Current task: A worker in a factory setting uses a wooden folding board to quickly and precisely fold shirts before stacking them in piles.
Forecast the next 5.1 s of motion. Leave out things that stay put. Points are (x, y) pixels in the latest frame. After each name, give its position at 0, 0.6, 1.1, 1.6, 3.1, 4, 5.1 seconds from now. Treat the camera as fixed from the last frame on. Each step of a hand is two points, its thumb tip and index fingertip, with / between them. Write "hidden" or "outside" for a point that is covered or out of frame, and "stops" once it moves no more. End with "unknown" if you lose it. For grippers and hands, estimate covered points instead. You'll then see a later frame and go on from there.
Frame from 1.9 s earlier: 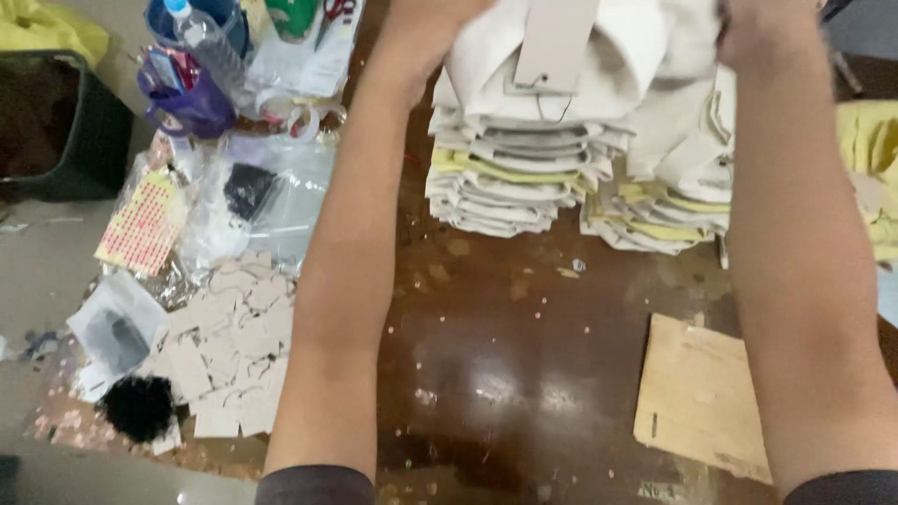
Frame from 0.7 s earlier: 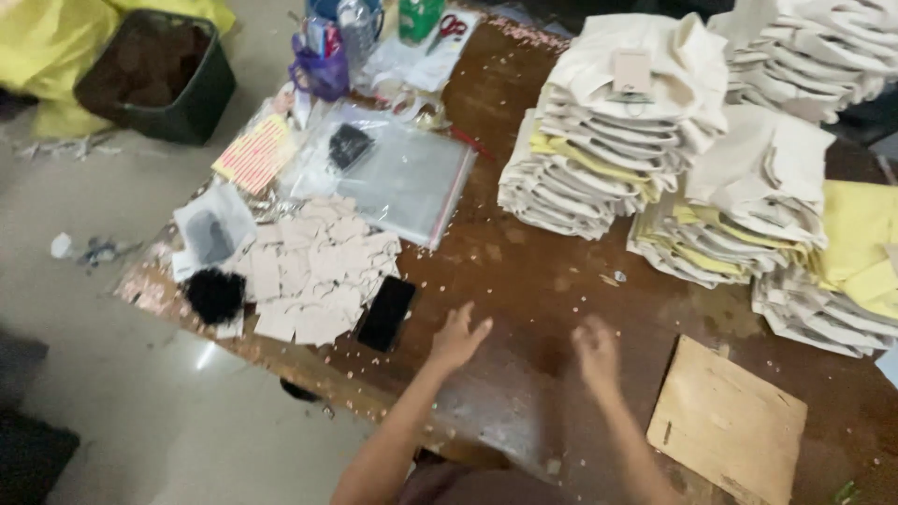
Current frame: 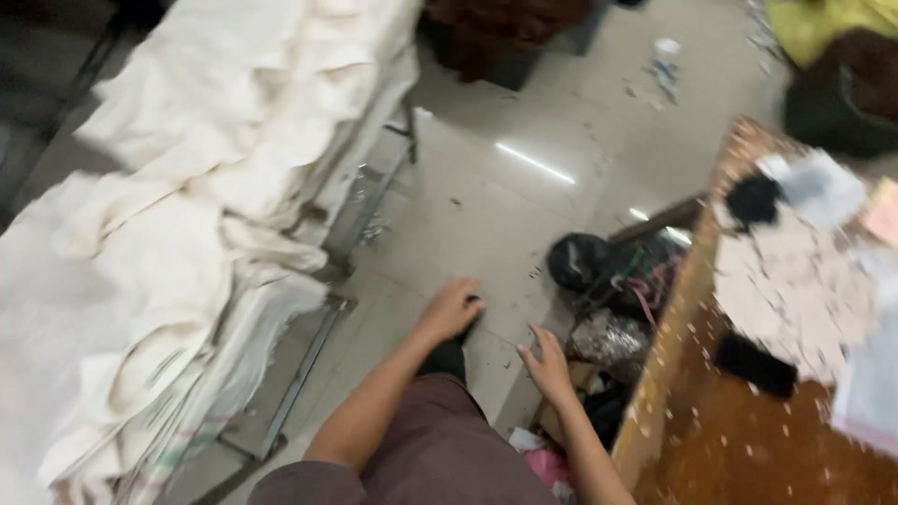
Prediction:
cream long-sleeved collared shirt: (267, 84) (267, 84) (200, 27) (395, 65) outside outside outside
left hand: (483, 302)/(479, 282) (231, 162)/(225, 142) outside/(74, 8) outside outside outside outside
right hand: (522, 345)/(532, 323) (322, 42)/(310, 25) outside (508, 195)/(516, 198) outside outside outside

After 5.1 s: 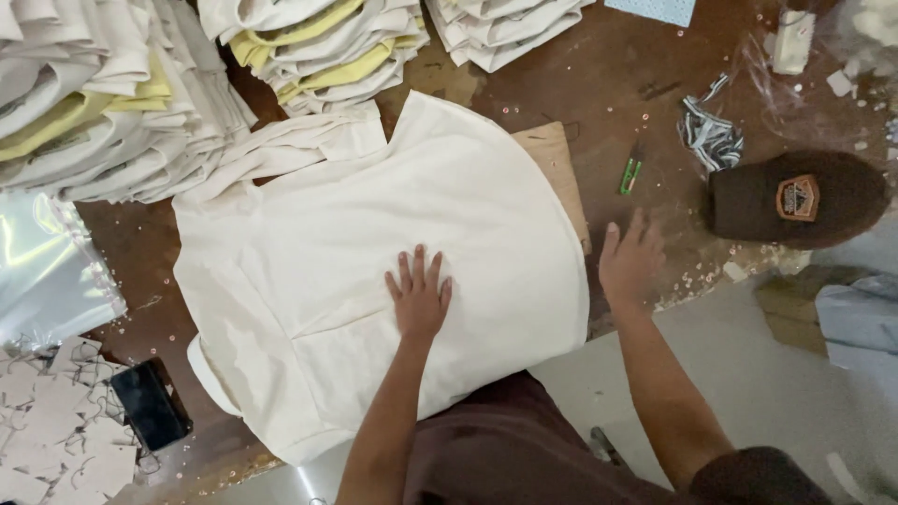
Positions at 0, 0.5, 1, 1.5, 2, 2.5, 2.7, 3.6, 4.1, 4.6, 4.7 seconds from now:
cream long-sleeved collared shirt: (393, 281) (390, 279) (364, 276) (359, 286) (359, 286) (396, 321) (381, 342) (356, 281) (317, 299) (362, 252) (358, 237)
wooden folding board: (556, 171) (556, 155) (599, 97) (284, 325) (267, 321) stops
left hand: (448, 280)/(440, 252) (450, 283)/(441, 253) (306, 376)/(295, 362) (180, 451)/(168, 434) (204, 484)/(201, 472) (324, 502)/(325, 482) outside (239, 460)/(241, 462) (273, 411)/(267, 389) (208, 283)/(196, 281) (186, 237)/(160, 233)
right hand: (610, 226)/(633, 210) (580, 203)/(580, 211) (632, 203)/(632, 198) (315, 363)/(329, 345) (396, 386)/(399, 369) (510, 409)/(480, 382) (507, 400)/(513, 385) (314, 472)/(318, 416) (310, 325)/(283, 325) (451, 181)/(440, 161) (423, 143)/(405, 122)

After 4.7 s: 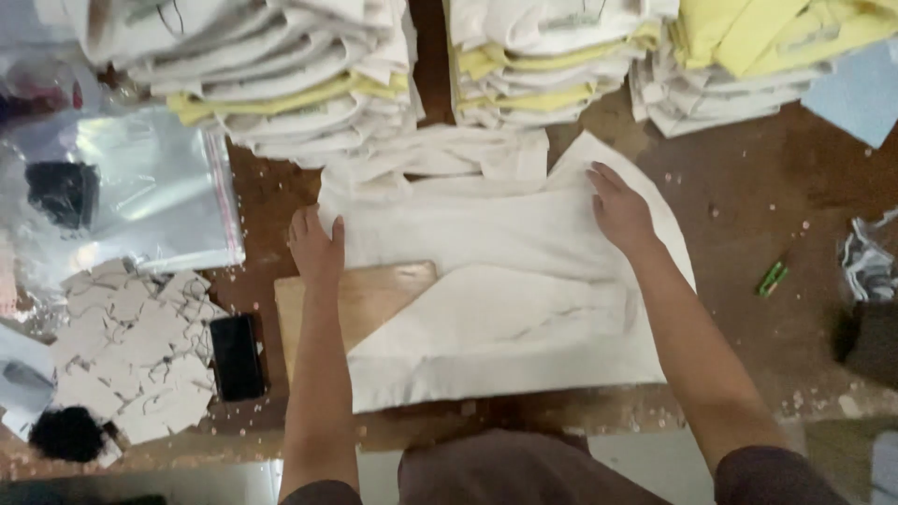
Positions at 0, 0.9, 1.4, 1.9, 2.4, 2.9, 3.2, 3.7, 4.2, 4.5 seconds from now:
cream long-sleeved collared shirt: (498, 274) (493, 329) (461, 365) (454, 362) (487, 332) (496, 338) (490, 336) (454, 346) (456, 348) (411, 361)
left hand: (339, 226)/(316, 216) (362, 369)/(353, 358) (337, 376)/(343, 384) (341, 418)/(331, 391) (472, 382)/(463, 357) (644, 362)/(652, 342) (684, 407)/(673, 368) (599, 396)/(585, 380) (624, 411)/(589, 391) (466, 423)/(457, 400)
right hand: (597, 206)/(586, 181) (503, 228)/(524, 227) outside (367, 340)/(375, 302) (489, 306)/(488, 274) (676, 308)/(675, 276) (663, 296)/(662, 263) (598, 290)/(585, 286) (612, 317)/(593, 322) (441, 339)/(426, 341)

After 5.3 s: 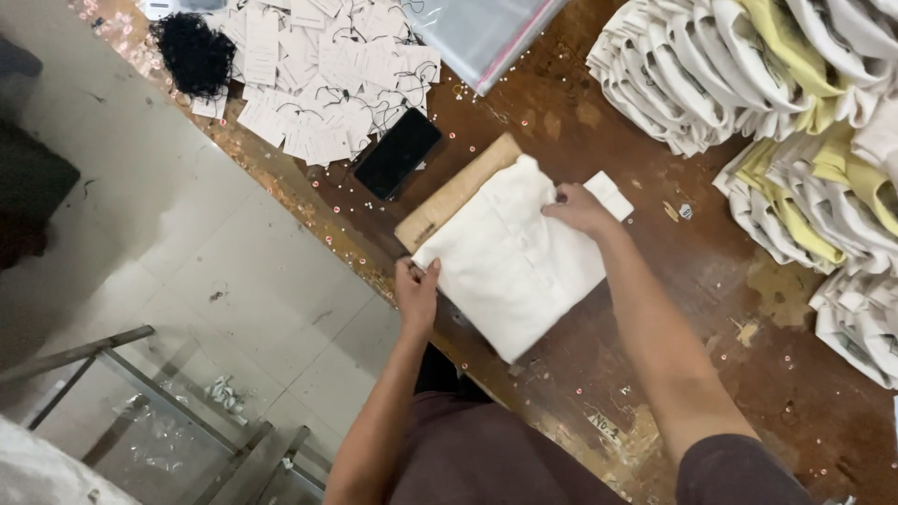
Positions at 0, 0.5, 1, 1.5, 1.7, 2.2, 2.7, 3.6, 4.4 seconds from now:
cream long-sleeved collared shirt: (512, 260) (521, 290) (519, 285) (541, 295) (545, 293) (524, 251) (508, 195) (517, 179) (511, 197)
wooden folding board: (456, 194) (559, 361) (558, 352) (585, 333) (597, 338) (697, 370) stops
paper hang tag with black string: hidden hidden hidden hidden hidden hidden hidden (510, 245) (542, 364)
left hand: (434, 264)/(422, 266) (473, 375)/(475, 367) (477, 351)/(467, 340) (515, 370)/(489, 352) (522, 368)/(492, 354) (482, 308)/(477, 312) (407, 136)/(404, 136) (500, 255)/(502, 254) (487, 271)/(483, 270)
right hand: (543, 216)/(555, 200) (604, 297)/(593, 283) (578, 276)/(582, 263) (574, 361)/(568, 363) (612, 381)/(610, 376) (597, 355)/(609, 329) (501, 279)/(503, 238) (499, 268)/(507, 237) (543, 334)/(546, 319)

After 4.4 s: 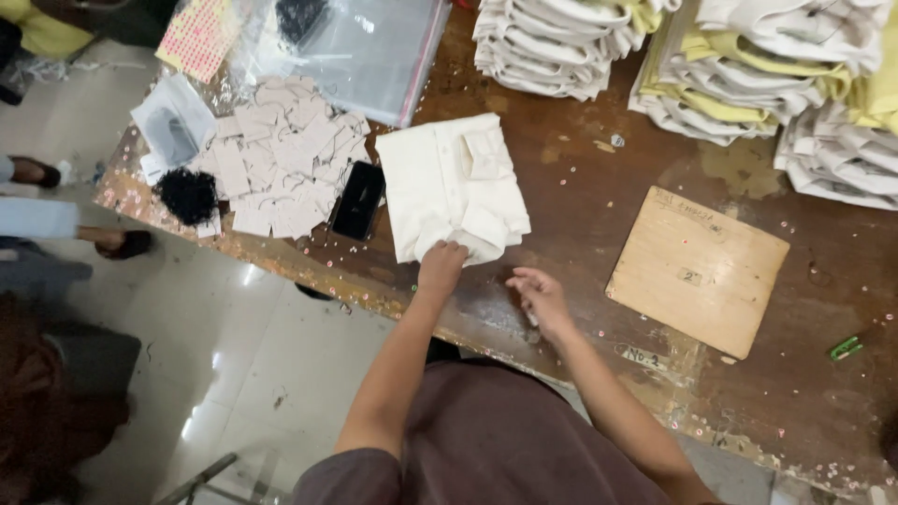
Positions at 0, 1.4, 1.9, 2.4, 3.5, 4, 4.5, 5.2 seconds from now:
cream long-sleeved collared shirt: (452, 192) (473, 216) stops
paper hang tag with black string: (530, 311) (499, 306) (503, 310) (503, 313) (496, 310) stops
left hand: (461, 260)/(457, 260) (466, 252)/(470, 257) (478, 263)/(475, 245) (491, 285)/(499, 263) (484, 275)/(493, 252) stops
right hand: (518, 286)/(518, 273) (495, 319)/(492, 304) (507, 322)/(500, 310) (503, 294)/(502, 291) (496, 281)/(496, 276) stops

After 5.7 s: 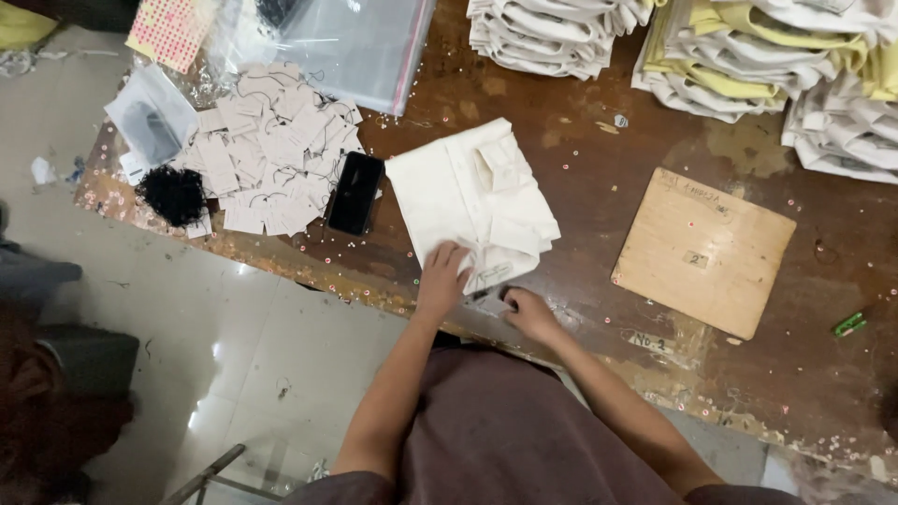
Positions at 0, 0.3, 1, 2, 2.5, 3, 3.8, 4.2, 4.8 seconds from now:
cream long-sleeved collared shirt: (471, 205) (465, 198) (464, 201) outside outside hidden hidden hidden hidden
paper hang tag with black string: (491, 297) (473, 225) (463, 228) (875, 0) (833, 32) hidden hidden hidden hidden
left hand: (469, 271)/(467, 252) (453, 259)/(458, 243) (454, 232)/(413, 231) outside (716, 93)/(704, 71) (422, 405)/(405, 387) outside outside outside
right hand: (506, 318)/(508, 311) (500, 217)/(502, 185) (505, 189)/(527, 183) outside (766, 143)/(779, 124) (442, 395)/(404, 376) outside outside (413, 478)/(413, 460)

